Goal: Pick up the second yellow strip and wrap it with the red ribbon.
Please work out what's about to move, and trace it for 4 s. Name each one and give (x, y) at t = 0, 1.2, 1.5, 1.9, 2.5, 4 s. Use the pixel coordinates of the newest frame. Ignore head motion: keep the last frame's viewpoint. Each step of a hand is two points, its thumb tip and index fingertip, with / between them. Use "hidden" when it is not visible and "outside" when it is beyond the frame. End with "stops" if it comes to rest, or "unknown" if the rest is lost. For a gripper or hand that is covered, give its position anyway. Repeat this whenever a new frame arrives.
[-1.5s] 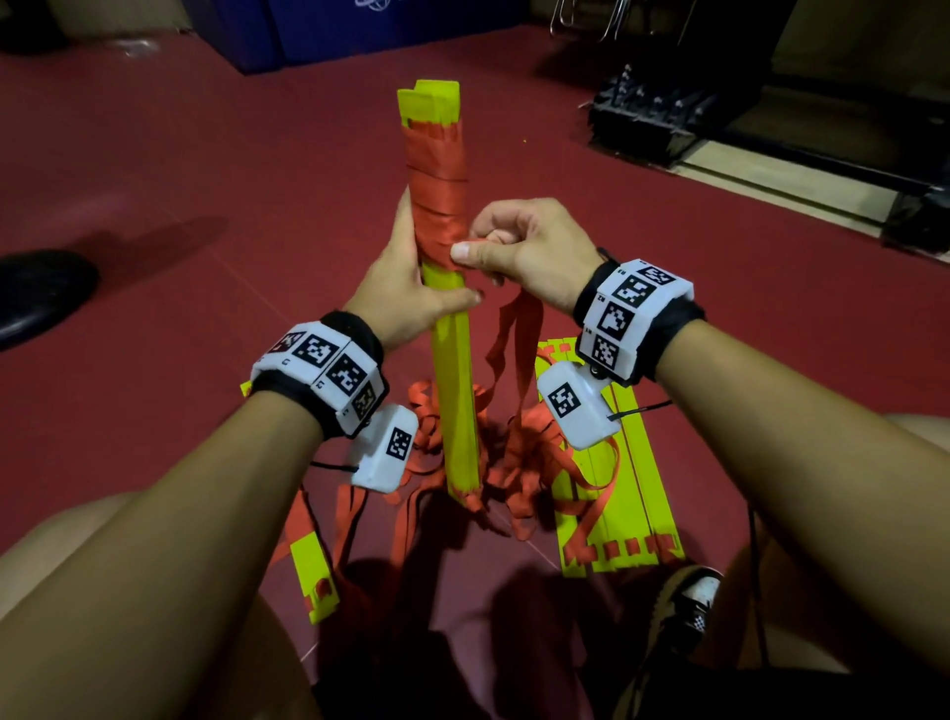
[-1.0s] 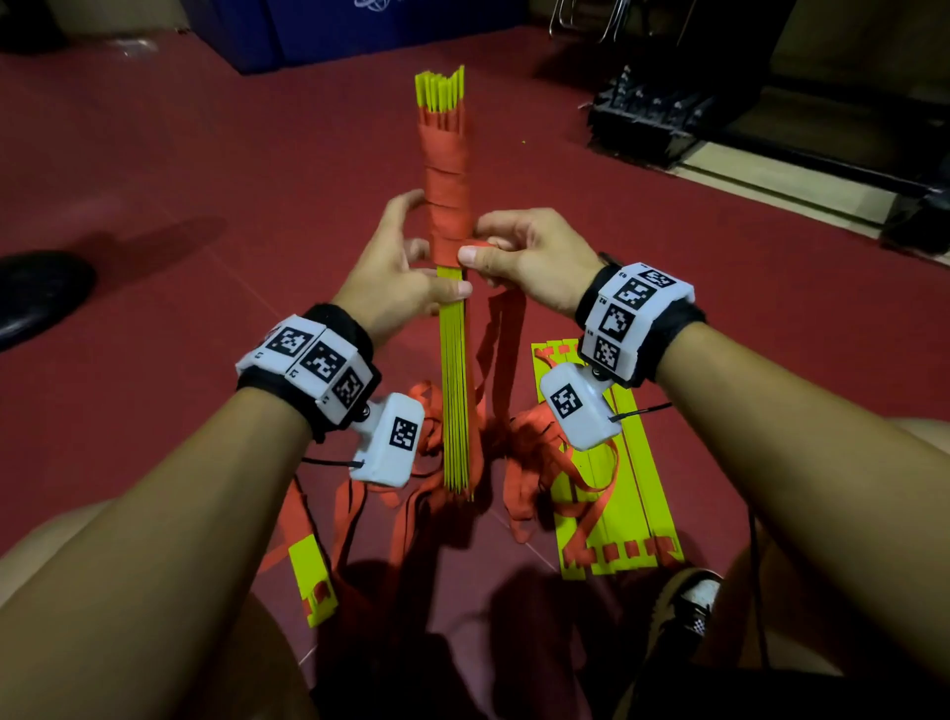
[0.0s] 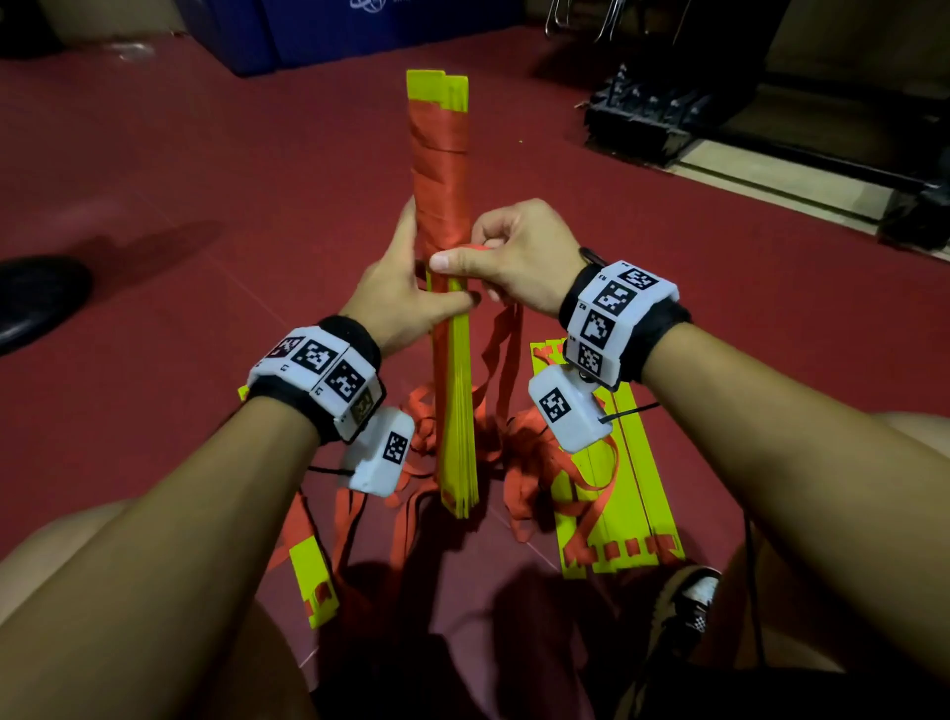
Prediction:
bundle of yellow strips: (450, 291) (452, 280) (446, 272) (428, 260) (427, 254) (418, 252)
red ribbon: (506, 334) (510, 333) (500, 336) (477, 334) (483, 333) (494, 331)
left hand: (486, 301)/(444, 190) (437, 279)/(429, 199) (482, 304)/(416, 177) (458, 291)/(410, 176) (455, 295)/(417, 171) (441, 297)/(409, 170)
right hand: (431, 257)/(479, 272) (449, 250)/(478, 262) (435, 242)/(472, 249) (443, 251)/(455, 238) (464, 266)/(468, 255) (477, 265)/(477, 263)

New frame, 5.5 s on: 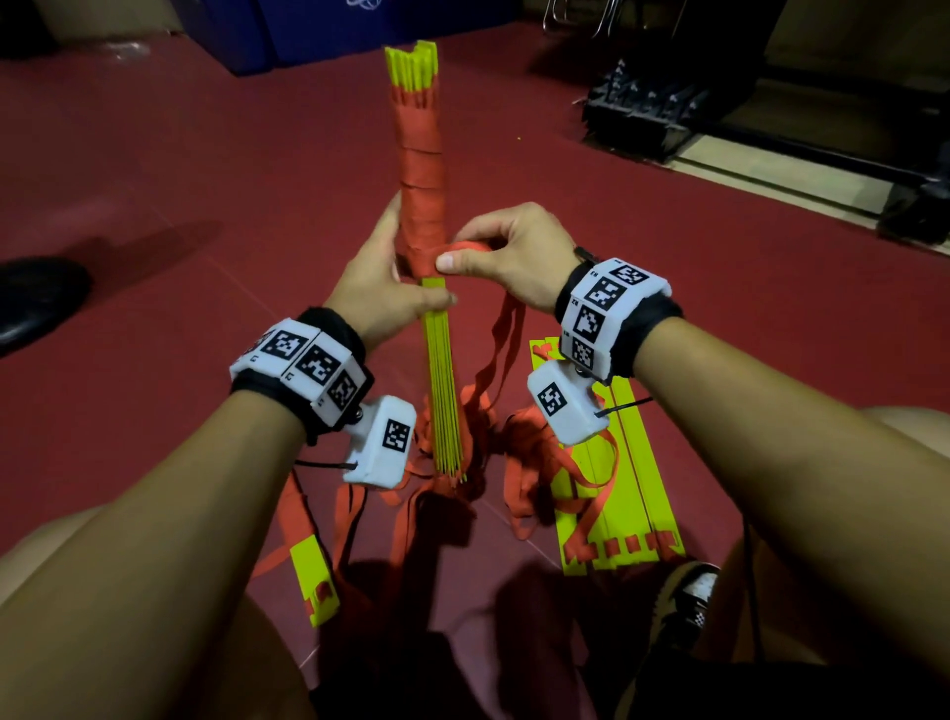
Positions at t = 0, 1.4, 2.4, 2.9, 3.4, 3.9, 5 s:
bundle of yellow strips: (429, 267) (440, 269) (438, 257) (444, 248) (451, 245) (438, 260) (443, 234)
left hand: (458, 304)/(424, 206) (435, 291)/(423, 193) (456, 298)/(418, 239) (447, 286)/(453, 233) (441, 280)/(441, 199) (479, 308)/(446, 216) (438, 284)/(432, 208)
right hand: (434, 255)/(449, 257) (463, 255)/(468, 264) (453, 254)/(479, 249) (461, 254)/(478, 241) (463, 238)/(477, 259) (426, 251)/(478, 261) (453, 239)/(474, 251)

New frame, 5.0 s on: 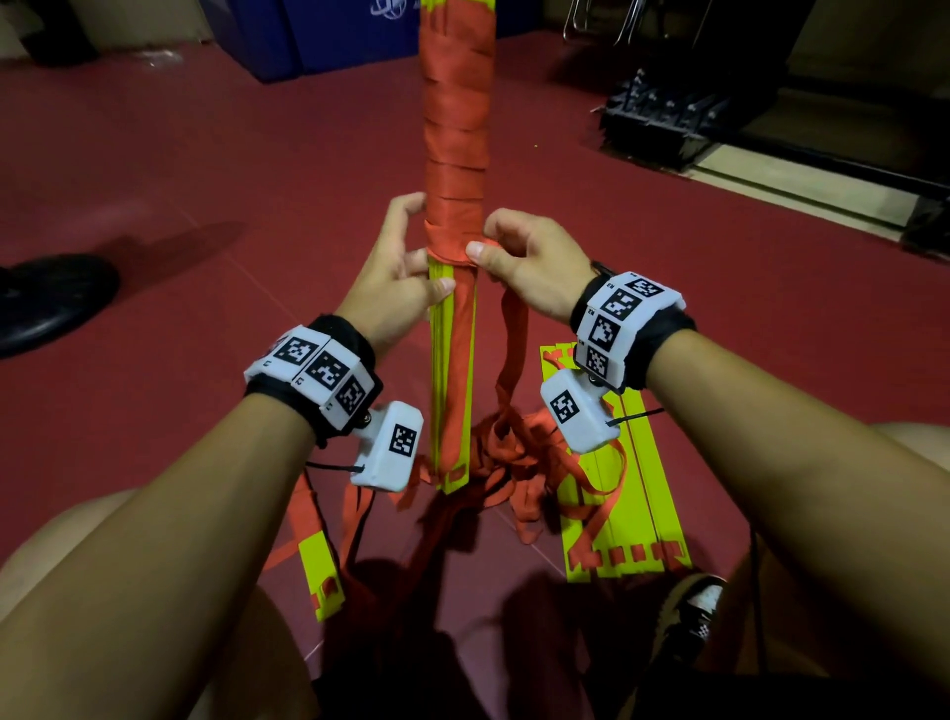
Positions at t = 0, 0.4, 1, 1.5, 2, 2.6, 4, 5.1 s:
red ribbon: (515, 338) (512, 334) (505, 338) (506, 337) (506, 333) (508, 332) (526, 354) (520, 354)
left hand: (448, 289)/(444, 215) (448, 272)/(436, 176) (482, 302)/(419, 177) (462, 291)/(431, 222) (460, 295)/(446, 208) (468, 293)/(456, 209) (464, 310)/(440, 255) (459, 312)/(466, 248)
right hand: (463, 245)/(484, 257) (471, 235)/(487, 264) (444, 244)/(485, 252) (461, 248)/(482, 258) (459, 240)/(463, 258) (455, 240)/(479, 268) (457, 257)/(477, 266) (451, 267)/(453, 266)

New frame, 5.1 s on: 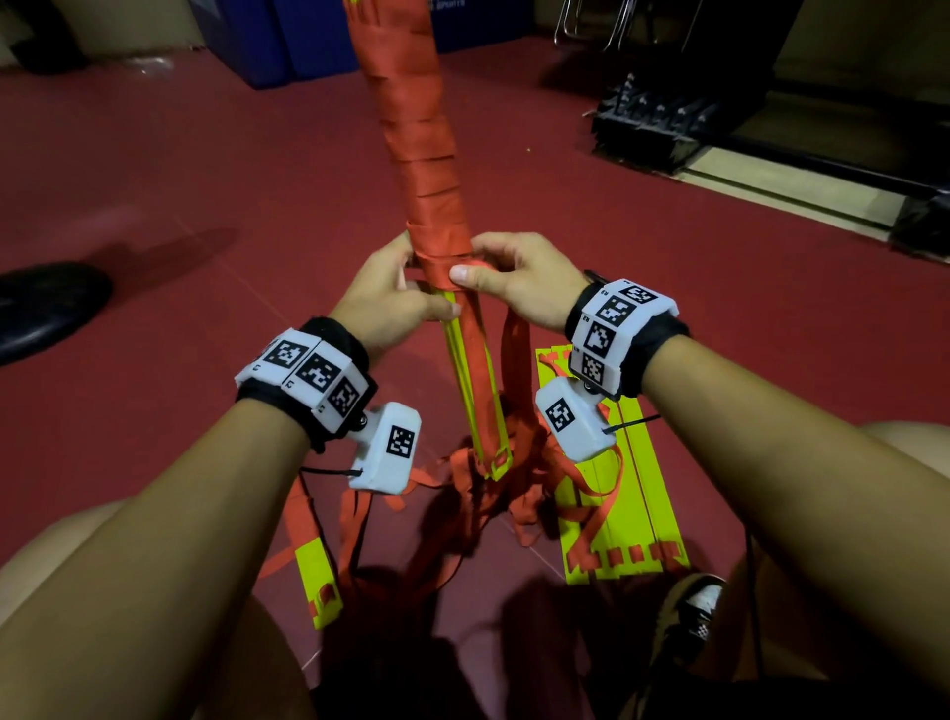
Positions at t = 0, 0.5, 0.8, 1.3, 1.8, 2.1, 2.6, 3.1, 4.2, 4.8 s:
red ribbon: (517, 356) (520, 364) (515, 362) (504, 371) (512, 395) (511, 381) (512, 379) (509, 381) (517, 367) (509, 373)
left hand: (455, 315)/(462, 252) (472, 319)/(433, 201) (474, 323)/(421, 193) (446, 310)/(429, 217) (467, 314)/(433, 207) (460, 306)/(435, 227) (442, 293)/(441, 212) (484, 319)/(445, 222) (464, 305)/(455, 228) (478, 314)/(444, 203)
right hand: (446, 270)/(448, 270) (437, 264)/(484, 268) (427, 272)/(470, 273) (466, 272)/(458, 272) (459, 267)/(459, 264) (463, 262)/(464, 272) (460, 249)/(464, 260) (437, 261)/(476, 265) (446, 251)/(477, 260) (451, 262)/(486, 271)

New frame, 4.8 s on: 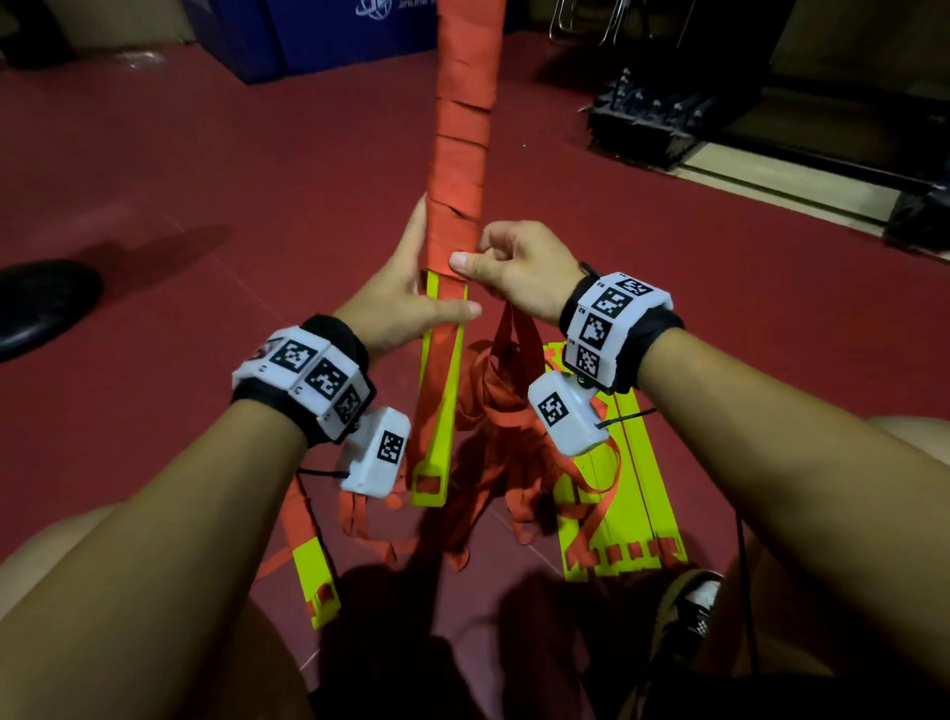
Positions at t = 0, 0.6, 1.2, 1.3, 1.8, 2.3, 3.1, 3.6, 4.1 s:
bundle of yellow strips: (453, 233) (443, 231) (444, 229) (444, 227) (443, 229) (441, 231) (427, 238) (428, 231) (422, 231)
red ribbon: (508, 371) (499, 362) (513, 366) (510, 364) (507, 364) (501, 368) (496, 371) (479, 374) (494, 392)
left hand: (476, 312)/(441, 198) (444, 309)/(438, 205) (446, 321)/(445, 250) (449, 319)/(450, 257) (435, 307)/(450, 244) (465, 315)/(462, 240) (448, 322)/(450, 264) (439, 307)/(444, 255) (432, 309)/(436, 259)
right hand: (449, 259)/(484, 268) (459, 276)/(463, 266) (463, 277)/(457, 273) (465, 274)/(468, 279) (450, 269)/(465, 267) (443, 268)/(470, 264) (447, 290)/(467, 297) (474, 313)/(465, 308) (461, 296)/(457, 306)

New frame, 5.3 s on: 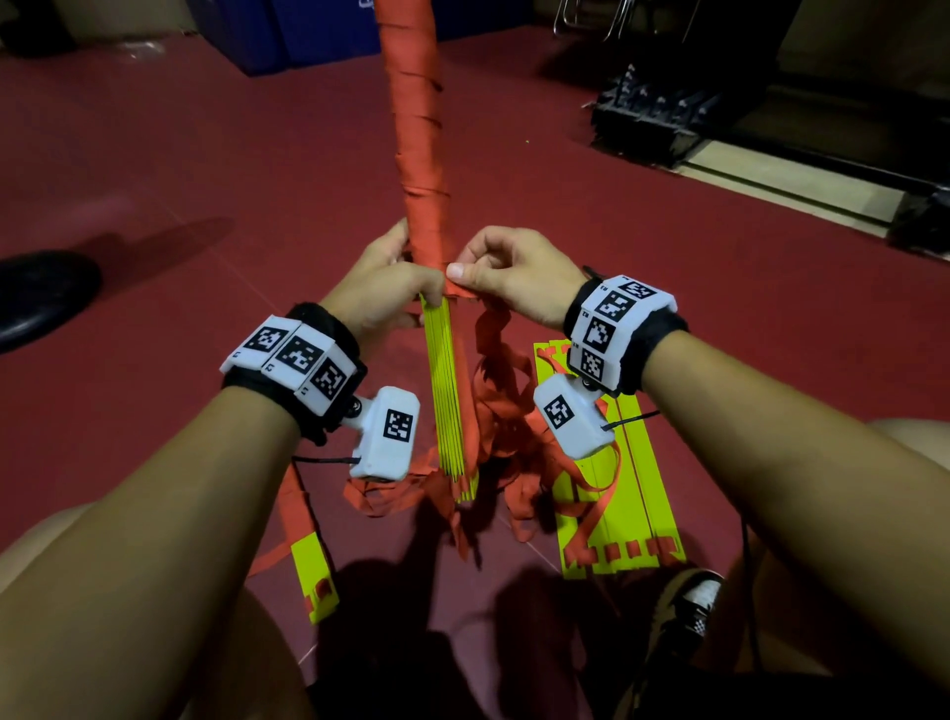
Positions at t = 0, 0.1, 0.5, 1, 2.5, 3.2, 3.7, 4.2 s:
left hand: (438, 304)/(451, 251) (445, 306)/(458, 254) (455, 317)/(452, 252) (434, 307)/(437, 237) (463, 316)/(448, 227) (452, 313)/(446, 252) (444, 310)/(445, 249) (447, 315)/(452, 256)
right hand: (451, 271)/(465, 272) (446, 274)/(464, 271) (442, 275)/(470, 281) (455, 272)/(478, 281) (456, 288)/(468, 283) (478, 303)/(461, 294) (461, 293)/(468, 285) (462, 294)/(472, 274)

